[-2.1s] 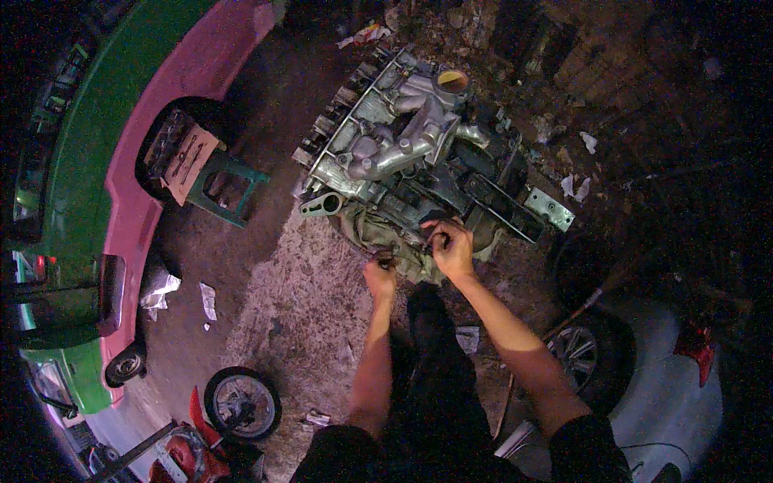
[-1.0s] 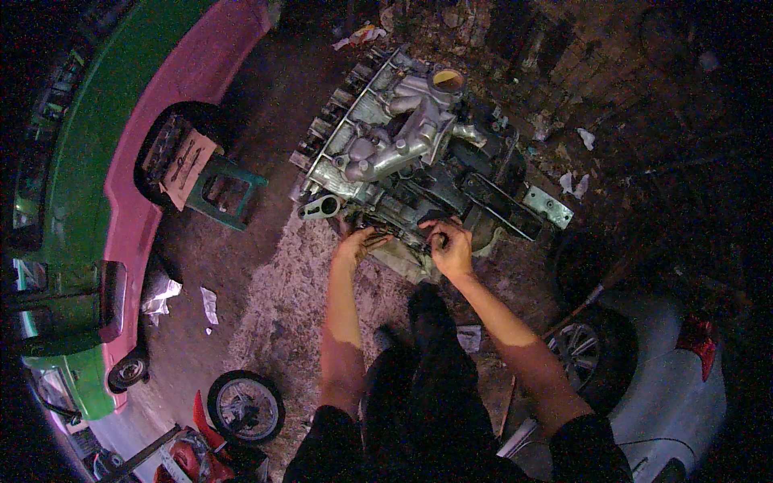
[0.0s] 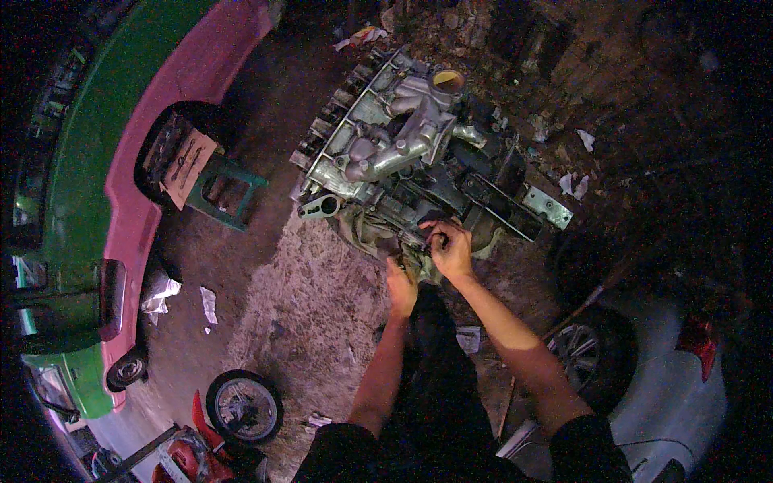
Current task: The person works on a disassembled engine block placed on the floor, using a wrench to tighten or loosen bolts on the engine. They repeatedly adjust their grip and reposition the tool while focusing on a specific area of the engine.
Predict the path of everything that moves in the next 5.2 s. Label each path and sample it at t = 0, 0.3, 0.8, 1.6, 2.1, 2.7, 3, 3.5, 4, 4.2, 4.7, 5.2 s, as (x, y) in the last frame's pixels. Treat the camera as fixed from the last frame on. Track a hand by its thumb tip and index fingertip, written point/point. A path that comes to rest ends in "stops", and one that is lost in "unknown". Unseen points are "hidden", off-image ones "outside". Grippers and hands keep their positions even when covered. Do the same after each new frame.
metal wrench: (406, 258) (385, 251) (384, 234) (403, 250) (384, 234) (409, 255) (385, 264) (384, 236) (410, 255) (388, 259) (383, 236) (385, 237)
left hand: (406, 264)/(393, 255) (381, 249)/(370, 243) (367, 225)/(365, 222) (399, 254)/(383, 246) (370, 229)/(366, 226) (411, 257)/(395, 247) (385, 259)/(370, 253) (369, 236)/(364, 229) (408, 257)/(393, 248) (388, 254)/(375, 250) (363, 227)/(360, 221) (367, 230)/(362, 220)

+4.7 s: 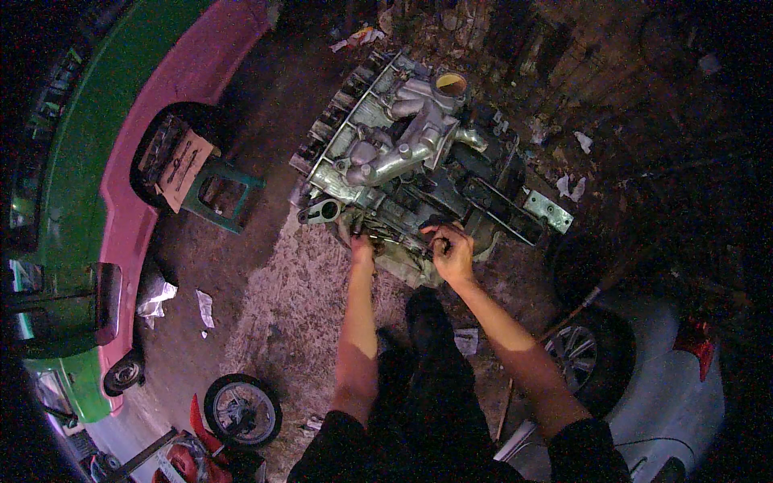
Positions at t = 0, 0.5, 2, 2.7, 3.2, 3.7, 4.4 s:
left hand: (361, 230)/(358, 225) (365, 233)/(360, 223) (374, 246)/(370, 242) (367, 230)/(363, 223) (359, 228)/(361, 224) (362, 236)/(368, 232) (359, 233)/(363, 230)

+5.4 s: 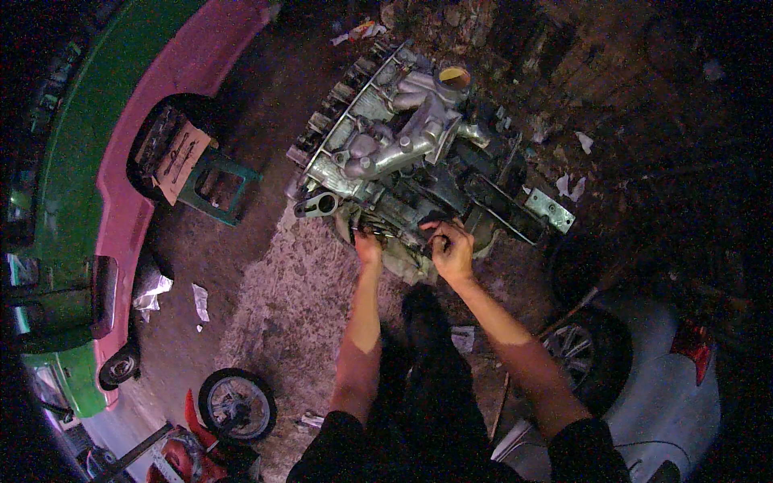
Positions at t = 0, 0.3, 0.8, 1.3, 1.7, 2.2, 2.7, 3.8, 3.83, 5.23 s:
metal wrench: (383, 234) (404, 250) (414, 256) (384, 246) (380, 235) (380, 235) (377, 235) (404, 254) (406, 256) (384, 238)
left hand: (368, 228)/(358, 219) (402, 248)/(379, 239) (415, 263)/(396, 247) (377, 244)/(370, 238) (360, 233)/(359, 225) (358, 229)/(361, 225) (358, 229)/(365, 227) (407, 255)/(388, 244) (409, 257)/(388, 245) (362, 225)/(358, 220)

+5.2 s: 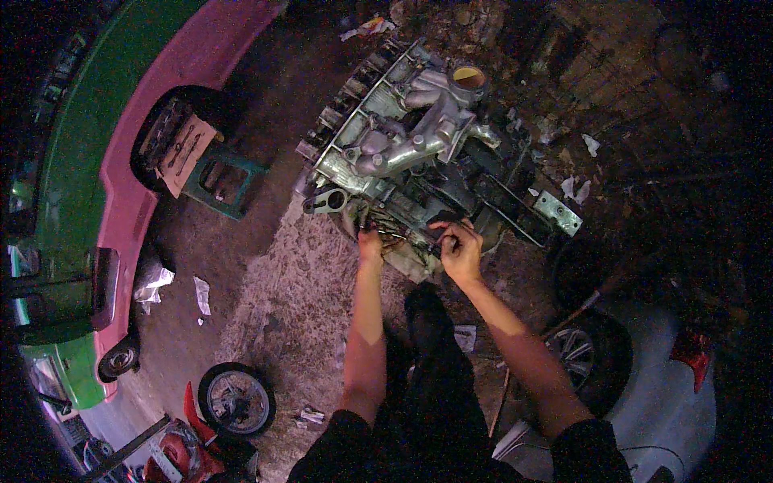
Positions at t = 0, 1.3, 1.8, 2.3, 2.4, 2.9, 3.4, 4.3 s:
left hand: (369, 222)/(364, 217) (371, 225)/(367, 219) (379, 228)/(375, 222) (372, 225)/(370, 218) (372, 224)/(370, 218) (373, 215)/(371, 208) (386, 226)/(376, 217) (376, 234)/(377, 229)

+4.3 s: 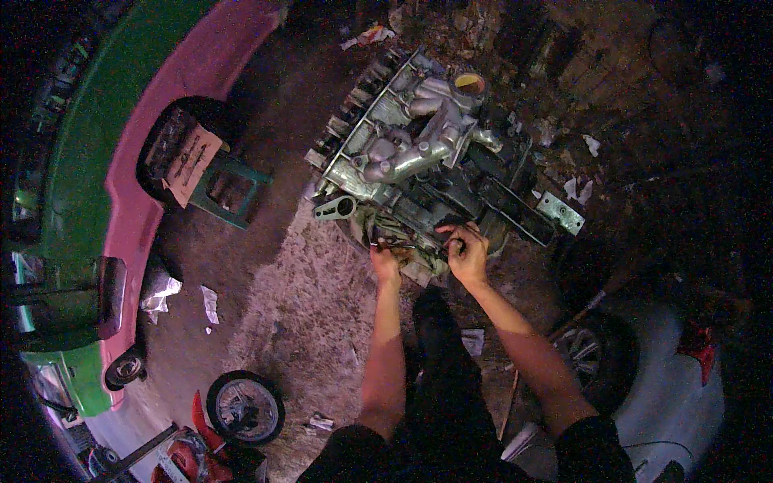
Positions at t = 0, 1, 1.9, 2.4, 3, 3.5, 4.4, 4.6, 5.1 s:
metal wrench: (395, 246) (428, 260) (391, 237) (392, 238) (423, 256) (396, 251) (391, 232) stops
left hand: (383, 240)/(384, 235) (422, 256)/(398, 245) (371, 220)/(369, 219) (375, 220)/(374, 217) (417, 253)/(396, 245) (392, 248)/(389, 240) (375, 217)/(379, 216) stops

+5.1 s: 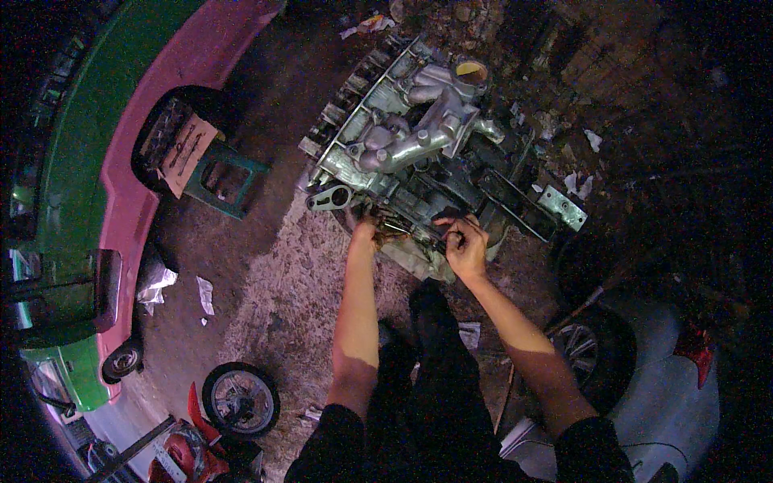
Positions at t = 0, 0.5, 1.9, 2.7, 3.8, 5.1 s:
metal wrench: (391, 226) (390, 224) (397, 257) (405, 236) (359, 273) (214, 296)
left hand: (373, 205)/(381, 206) (366, 206)/(374, 201) (394, 251)/(397, 249) (410, 234)/(405, 226) (355, 273)/(367, 271) (214, 299)/(214, 285)
right hand: (453, 234)/(452, 234) (458, 232)/(447, 228) (457, 231)/(452, 231) (462, 229)/(457, 231) (460, 227)/(454, 228) (267, 253)/(256, 250)

